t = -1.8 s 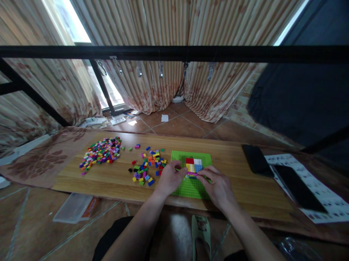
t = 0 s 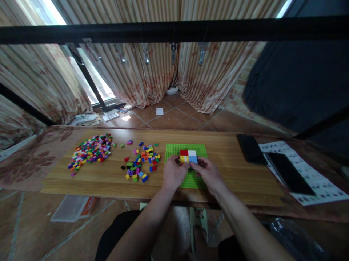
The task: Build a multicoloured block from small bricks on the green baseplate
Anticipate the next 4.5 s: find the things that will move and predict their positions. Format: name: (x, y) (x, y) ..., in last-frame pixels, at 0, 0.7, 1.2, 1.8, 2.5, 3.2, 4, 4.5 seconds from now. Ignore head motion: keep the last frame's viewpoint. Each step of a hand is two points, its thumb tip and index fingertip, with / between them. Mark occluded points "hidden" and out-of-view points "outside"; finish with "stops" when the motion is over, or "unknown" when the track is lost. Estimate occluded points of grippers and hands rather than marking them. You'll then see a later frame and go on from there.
small blue brick: hidden (151, 171) (150, 171) (159, 170) (198, 167) (196, 165) (196, 164) hidden
left hand: (186, 163)/(182, 159) (171, 155)/(170, 151) (132, 149)/(132, 147) (147, 152)/(146, 150) (191, 169)/(187, 146) (194, 167)/(191, 149) (192, 162)/(189, 150) (191, 162)/(187, 149)
right hand: (190, 162)/(192, 159) (192, 158)/(191, 155) (153, 172)/(149, 168) (160, 173)/(157, 172) (201, 168)/(198, 167) (200, 165)/(197, 167) (199, 165)/(196, 165) (195, 159)/(192, 156)

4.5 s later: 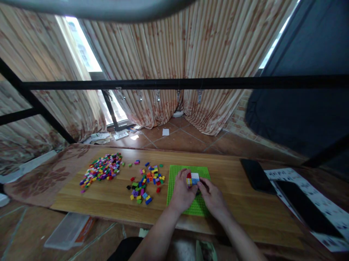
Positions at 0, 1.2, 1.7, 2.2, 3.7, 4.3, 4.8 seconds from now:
left hand: (195, 185)/(191, 171) (149, 184)/(157, 185) outside outside (143, 195)/(141, 177) (139, 161)/(138, 156) (137, 165)/(145, 165)
right hand: (199, 182)/(196, 179) (166, 217)/(171, 191) unknown

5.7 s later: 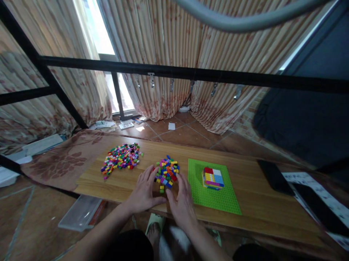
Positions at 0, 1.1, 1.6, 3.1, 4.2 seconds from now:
smaller pile of multicoloured bricks: (167, 173) (168, 172) (167, 169) (160, 172) (161, 172)
left hand: (166, 197)/(160, 167) (170, 187)/(160, 164) (172, 178)/(160, 161) (146, 154)/(151, 157) (192, 164)/(192, 162)
right hand: (170, 188)/(177, 173) (177, 180)/(174, 169) (171, 161)/(171, 154) (158, 173)/(158, 167) (195, 174)/(194, 166)

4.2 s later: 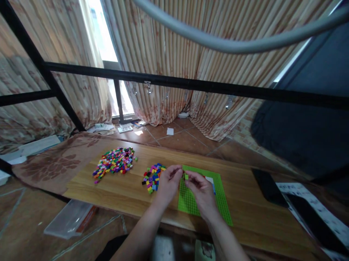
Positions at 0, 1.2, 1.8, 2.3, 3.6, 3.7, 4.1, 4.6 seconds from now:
small lime green brick: (186, 176) (212, 172) (200, 174) stops
left hand: (183, 171)/(184, 169) (198, 170)/(201, 170) (197, 173)/(202, 171) (197, 174)/(202, 174) (200, 172)/(203, 178) (198, 171)/(202, 177) (200, 173)/(201, 182) (183, 163)/(186, 170)
right hand: (186, 181)/(185, 173) (215, 175)/(211, 170) (205, 176)/(200, 172) (205, 175)/(200, 173) (205, 175)/(200, 173) (207, 174)/(203, 171) (204, 174)/(200, 175) (198, 176)/(193, 173)

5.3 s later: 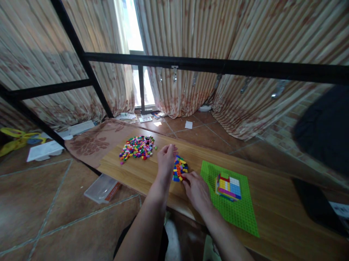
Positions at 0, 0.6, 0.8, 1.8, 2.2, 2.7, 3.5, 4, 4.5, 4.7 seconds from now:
small orange brick: hidden hidden hidden (243, 174) (232, 174) hidden hidden (228, 179) stops
left hand: (175, 145)/(177, 146) (169, 143)/(169, 145) (172, 144)/(171, 145) (217, 168)/(220, 168) (225, 169)/(229, 167) (229, 174)/(229, 168) (228, 174)/(228, 169) (229, 175)/(229, 169) stops
right hand: (185, 180)/(181, 177) (179, 176)/(176, 173) (178, 174)/(175, 174) (242, 176)/(239, 173) (230, 176)/(227, 172) (230, 177)/(226, 173) (231, 177)/(227, 173) (233, 174)/(228, 172) stops

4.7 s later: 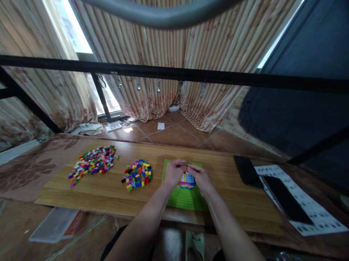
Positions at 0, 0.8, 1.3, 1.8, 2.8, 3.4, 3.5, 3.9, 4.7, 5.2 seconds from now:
left hand: (186, 167)/(187, 162) (182, 163)/(185, 161) (184, 165)/(185, 162) (184, 166)/(185, 163) (181, 168)/(186, 166) (180, 167)/(183, 165) (179, 166)/(181, 162) (180, 171)/(182, 164) (179, 174)/(185, 167) (178, 174)/(185, 166)

